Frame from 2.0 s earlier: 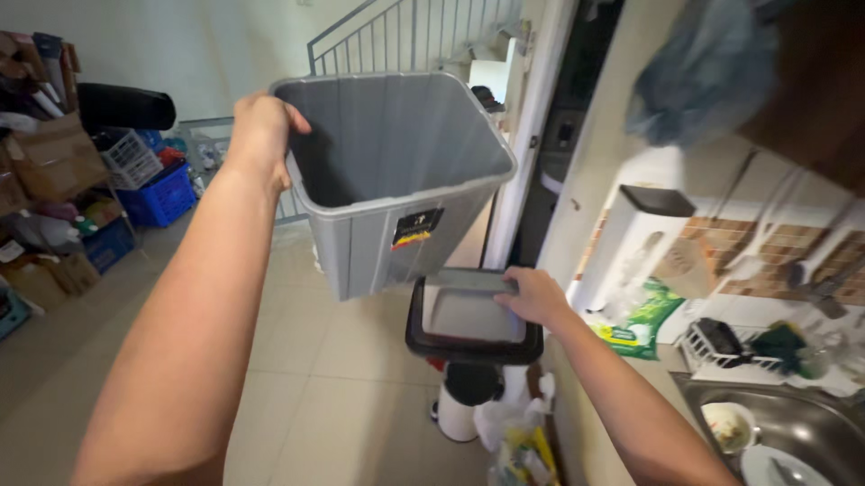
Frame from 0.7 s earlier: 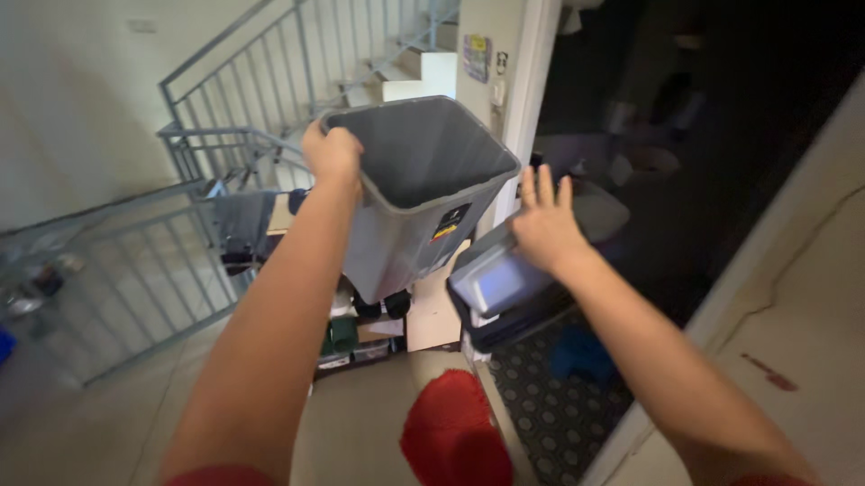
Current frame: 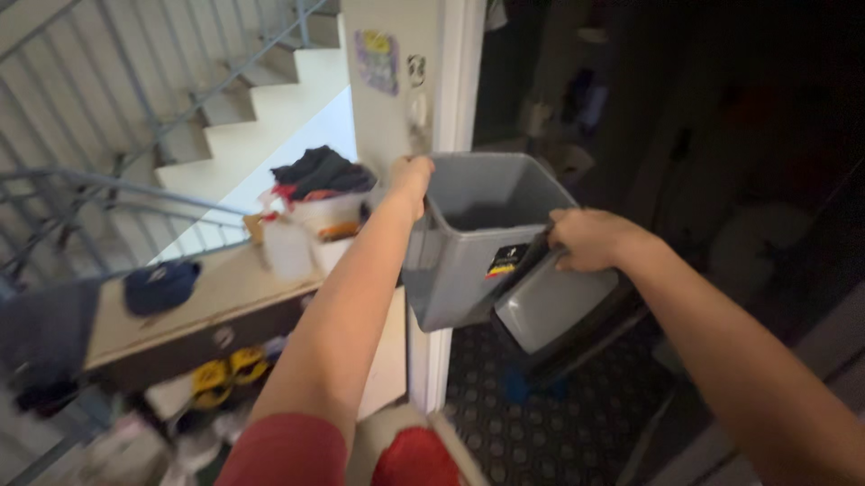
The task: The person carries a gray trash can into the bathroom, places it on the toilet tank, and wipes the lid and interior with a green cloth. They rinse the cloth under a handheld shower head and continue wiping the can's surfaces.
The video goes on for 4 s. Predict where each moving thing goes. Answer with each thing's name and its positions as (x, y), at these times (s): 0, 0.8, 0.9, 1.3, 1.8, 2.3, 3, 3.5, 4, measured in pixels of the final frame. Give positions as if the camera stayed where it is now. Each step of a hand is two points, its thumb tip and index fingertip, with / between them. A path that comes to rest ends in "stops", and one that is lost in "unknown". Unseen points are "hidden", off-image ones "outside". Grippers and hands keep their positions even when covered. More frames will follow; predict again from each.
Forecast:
gray trash can: (480, 236) (510, 211) (508, 210) (509, 203) (506, 186) (499, 178) (474, 173) (442, 197) (298, 239)
black and gray swing lid: (565, 311) (567, 259) (565, 256) (556, 256) (554, 241) (557, 232) (599, 172) (587, 98) (359, 107)
left hand: (431, 163)/(428, 159) (393, 116)/(368, 125) (395, 115)/(369, 123) (399, 122)/(371, 132) (402, 110)/(372, 115) (525, 190)/(541, 154) (472, 163)/(469, 143) (440, 160)/(424, 148) (302, 184)/(268, 139)
right hand: (561, 268)/(552, 247) (572, 230)/(569, 216) (569, 231)/(567, 216) (564, 225)/(562, 209) (559, 206)/(558, 192) (558, 198)/(556, 183) (624, 136)/(629, 120) (630, 76)/(655, 60) (392, 98)/(398, 82)

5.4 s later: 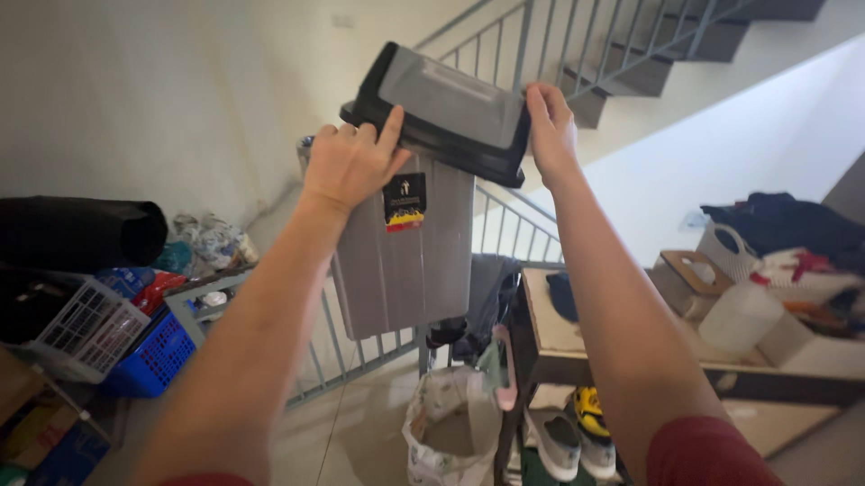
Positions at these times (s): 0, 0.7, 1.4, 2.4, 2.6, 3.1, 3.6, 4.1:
gray trash can: (403, 229) (447, 247) (467, 246) (503, 249) (574, 241) (835, 285) outside outside
black and gray swing lid: (439, 115) (488, 144) (513, 166) (562, 160) (655, 152) outside outside outside
green cloth: (492, 362) (492, 362) (524, 294) (603, 253) (712, 250) outside outside outside
left hand: (407, 153)/(397, 111) (448, 180)/(443, 139) (467, 192)/(468, 151) (511, 185)/(512, 142) (593, 174)/(602, 127) outside outside outside
right hand: (532, 92)/(529, 88) (537, 225)/(527, 231) (531, 308)/(534, 299) (638, 218)/(640, 218) (768, 197)/(778, 197) outside unknown

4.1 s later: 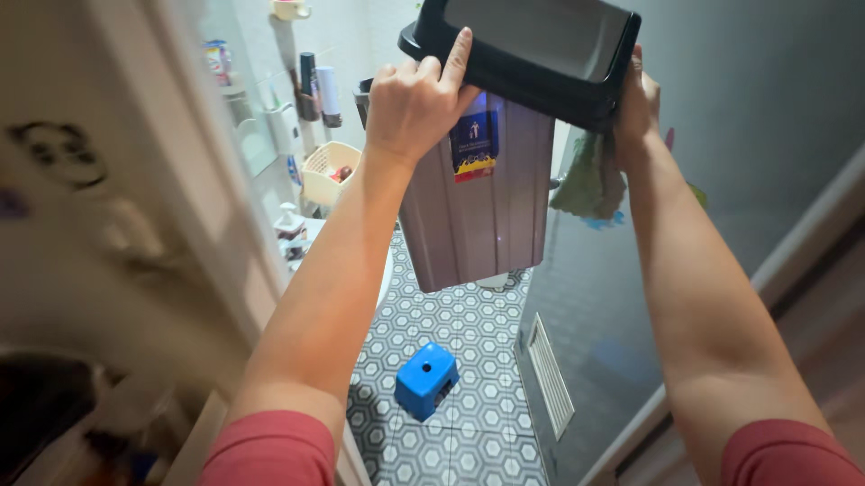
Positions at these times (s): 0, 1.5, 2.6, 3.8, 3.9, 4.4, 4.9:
gray trash can: (470, 175) (435, 32) (435, 33) (461, 40) (461, 43) (455, 53) (448, 61)
black and gray swing lid: (524, 51) outside outside (474, 11) (473, 14) (465, 27) (458, 36)
green cloth: (589, 175) (495, 51) (483, 91) (499, 119) (497, 123) (489, 128) (483, 147)
left hand: (473, 87)/(467, 27) outside (435, 7)/outside (459, 19)/(460, 5) (459, 21)/(459, 8) (449, 36)/(452, 22) (443, 44)/(445, 30)
right hand: (642, 46)/(606, 51) outside (484, 65)/(486, 66) (496, 102)/(498, 101) (493, 106)/(495, 104) (481, 114)/(486, 113) (479, 130)/(483, 130)

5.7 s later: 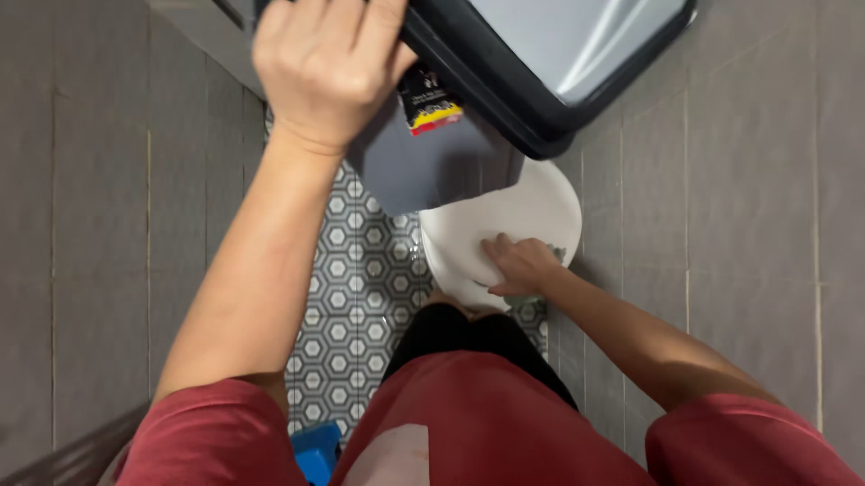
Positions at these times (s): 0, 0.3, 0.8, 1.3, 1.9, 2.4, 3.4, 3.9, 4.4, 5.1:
gray trash can: (426, 115) (439, 153) (449, 144) (452, 168) (461, 177) (461, 188) (478, 231) (475, 175) (482, 194) (482, 194)
black and gray swing lid: (554, 47) (535, 93) (523, 87) (517, 115) (520, 142) (514, 177) (530, 185) (557, 105) (512, 32) (503, 83)
green cloth: (538, 281) (524, 303) (507, 284) (504, 308) (600, 193) hidden hidden hidden outside (542, 11)
white toilet lid: (500, 227) (497, 254) (481, 253) (480, 261) stops
left hand: (408, 23)/outside (446, 89)/(451, 34) (462, 118)/(467, 76) (472, 153)/(475, 119) (473, 170)/(491, 143) (466, 191)/(493, 170) (475, 227)/(507, 204) (476, 217)/(486, 210) (499, 87)/(486, 71) (498, 49)/(488, 42)
right hand: (494, 293)/(488, 241) (481, 314)/(468, 271) (465, 305)/(450, 288) (500, 272)/(506, 261) (607, 134)/(574, 149) (544, 160)/(545, 155) (542, 171)/(555, 174) (580, 92)/(589, 86) (545, 47)/(573, 29) (537, 30)/outside

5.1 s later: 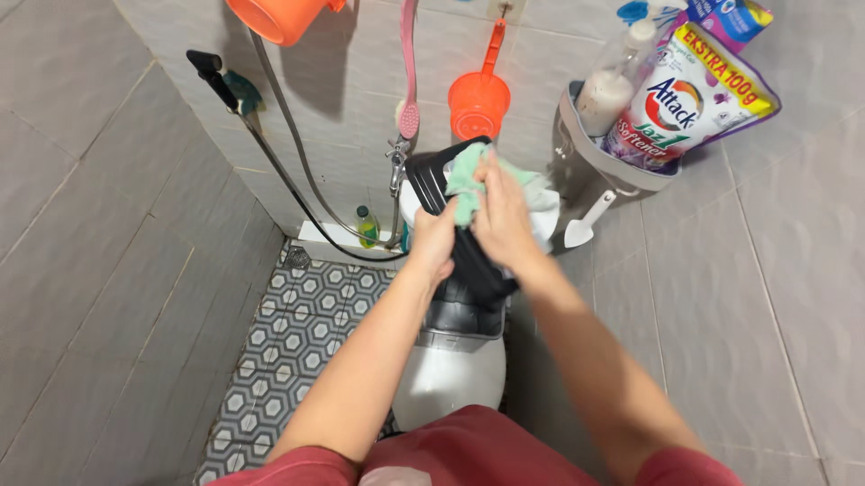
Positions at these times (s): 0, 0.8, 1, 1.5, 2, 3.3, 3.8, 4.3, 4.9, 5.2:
black and gray swing lid: (459, 223) (462, 227) (446, 237) (435, 240) (458, 216) (457, 219) (453, 242) (451, 205) (477, 221) (475, 230)
green cloth: (480, 182) (435, 220) (500, 174) (435, 220) (544, 174) (545, 143) (558, 173) (587, 99) (527, 92) (568, 72)
left hand: (456, 200)/(451, 194) (457, 230)/(460, 206) (449, 242)/(459, 231) (443, 229)/(436, 219) (423, 212)/(421, 187) (345, 136)/(320, 110) (401, 146)/(383, 180) (347, 132)/(359, 178) (394, 157)/(388, 141) (427, 164)/(429, 176)
right hand: (477, 193)/(483, 155) (454, 217)/(416, 183) (467, 169)/(455, 123) (427, 188)/(455, 172) (556, 93)/(547, 129) (576, 38)/(570, 99) (516, 138)/(514, 111) (592, 92)/(590, 109) (546, 90)/(538, 74) (587, 62)/(560, 61)

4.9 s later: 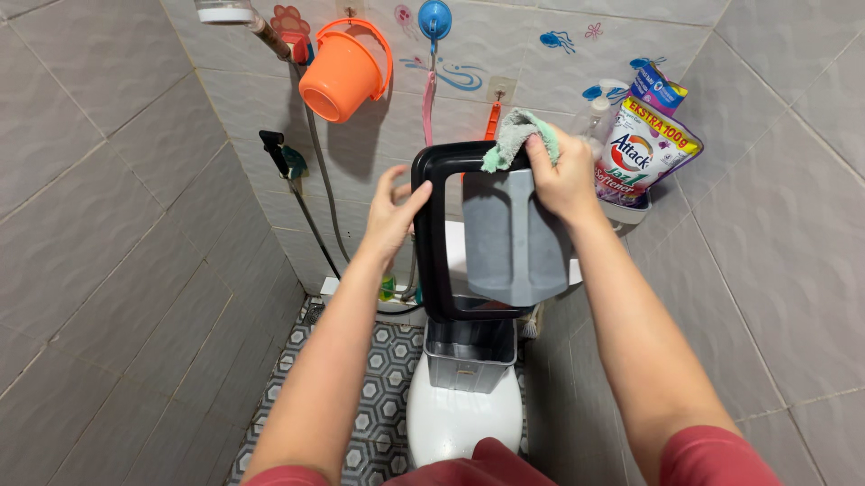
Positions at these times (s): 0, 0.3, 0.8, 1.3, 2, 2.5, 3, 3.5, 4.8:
black and gray swing lid: (487, 229) (485, 240) (460, 230) (447, 202) (475, 216) (502, 228) (508, 225) (469, 184) (471, 213)
green cloth: (518, 138) (546, 127) (618, 111) (492, 172) (522, 168) (533, 153) (545, 135) (493, 215) (514, 192)
left hand: (425, 185)/(418, 177) (449, 189)/(450, 200) (424, 182)/(434, 176) (412, 152)/(444, 151) (418, 168)/(467, 165) (431, 159)/(461, 170) (450, 161)/(485, 161) (405, 152)/(438, 140) (435, 163)/(438, 166)
right hand: (529, 135)/(524, 127) (558, 120)/(540, 120) (660, 90)/(647, 80) (477, 222)/(474, 174) (511, 180)/(528, 141) (515, 185)/(501, 180) (505, 187)/(517, 141) (482, 253)/(473, 227) (524, 192)/(533, 181)

